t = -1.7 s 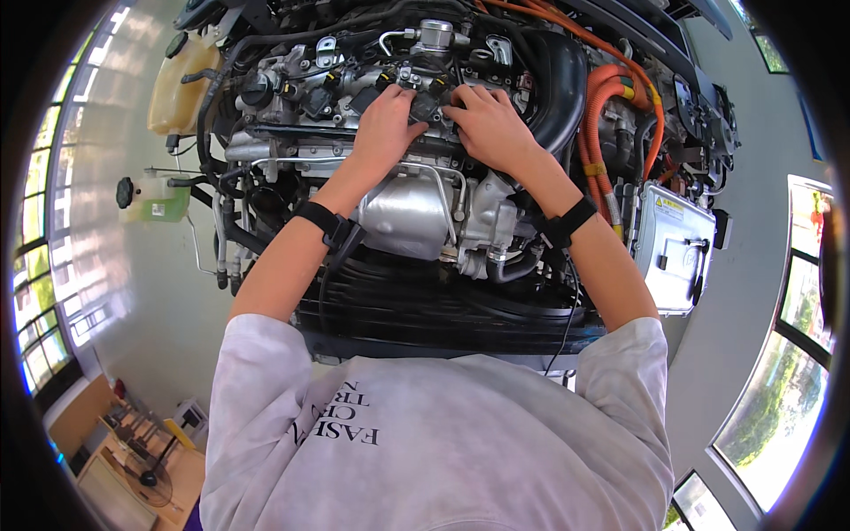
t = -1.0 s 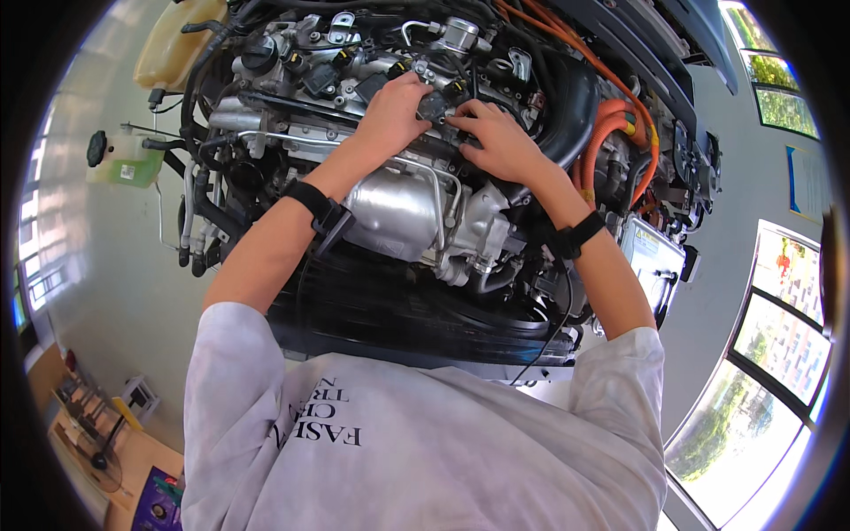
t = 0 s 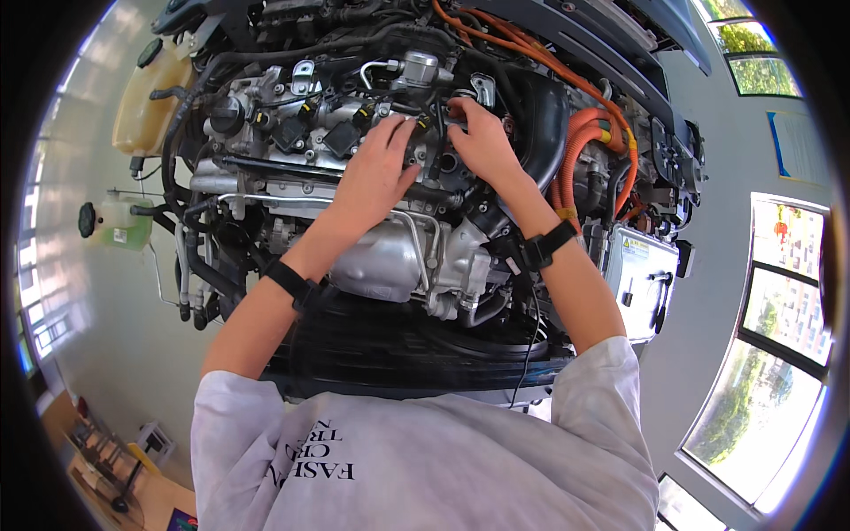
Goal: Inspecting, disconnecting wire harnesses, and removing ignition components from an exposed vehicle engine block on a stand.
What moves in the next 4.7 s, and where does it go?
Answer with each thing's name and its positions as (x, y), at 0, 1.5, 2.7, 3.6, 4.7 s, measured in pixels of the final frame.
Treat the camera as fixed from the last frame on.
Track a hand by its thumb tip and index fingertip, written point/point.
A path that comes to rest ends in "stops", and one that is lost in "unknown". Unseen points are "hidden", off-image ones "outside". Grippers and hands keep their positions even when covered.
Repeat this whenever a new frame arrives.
black ignition coil: (413, 138) (427, 140) (414, 144) (374, 139) (401, 148)
left hand: (417, 170)/(416, 121) (428, 161)/(425, 122) (409, 161)/(403, 124) (392, 149)/(380, 125) (405, 166)/(396, 130)
right hand: (454, 129)/(453, 105) (415, 113)/(417, 102) (418, 120)/(420, 103) (405, 118)/(399, 103) (444, 129)/(427, 100)

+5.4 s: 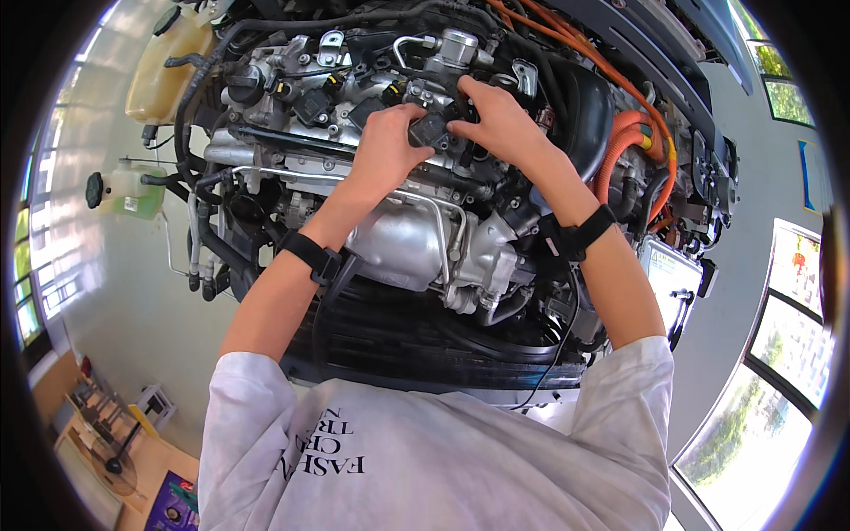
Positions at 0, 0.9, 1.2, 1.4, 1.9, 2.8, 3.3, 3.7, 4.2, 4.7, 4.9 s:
black ignition coil: (428, 129) (430, 133) (422, 124) (479, 139) hidden hidden hidden hidden hidden hidden hidden
small metal bolt: hidden hidden hidden hidden hidden hidden hidden hidden (217, 502) (242, 504) (256, 504)
left hand: (428, 150)/(421, 113) (414, 127)/(409, 93) (421, 123)/(410, 88) (441, 108)/(425, 85) (470, 319)/(476, 288) (347, 462)/(348, 460) (264, 502)/(266, 501) (276, 488)/(276, 481) (253, 498)/(255, 493) (223, 454)/(225, 448) (221, 441)/(223, 435)
right hand: (450, 128)/(460, 98) (579, 389)/(586, 381) (552, 398)/(559, 388) (468, 421)/(473, 411) (327, 444)/(324, 439) (264, 498)/(264, 494) (203, 492)/(201, 490) (212, 501)/(212, 502) (213, 499)/(213, 500) (236, 506)/(238, 507) (246, 485)/(247, 486)

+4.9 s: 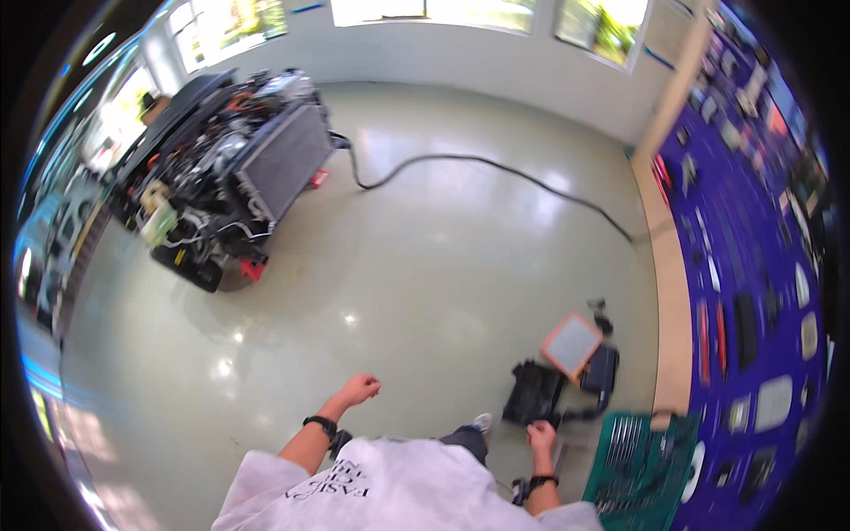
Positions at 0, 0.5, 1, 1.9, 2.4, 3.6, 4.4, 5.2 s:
small metal bolt: (526, 389) (437, 254) (351, 177) (262, 119) (226, 122) (216, 147) (212, 155) (211, 157)
left hand: (376, 395)/(376, 397) (318, 355)/(323, 360) (302, 235)/(304, 240) (248, 132)/(246, 136) (220, 152)/(210, 153) stops
right hand: (532, 436)/(536, 436) (430, 259)/(431, 253) (357, 178)/(357, 176) (264, 118)/(263, 117) (226, 122)/(226, 122) (217, 145)/(216, 145) (218, 153)/(215, 152) (217, 153)/(214, 154)

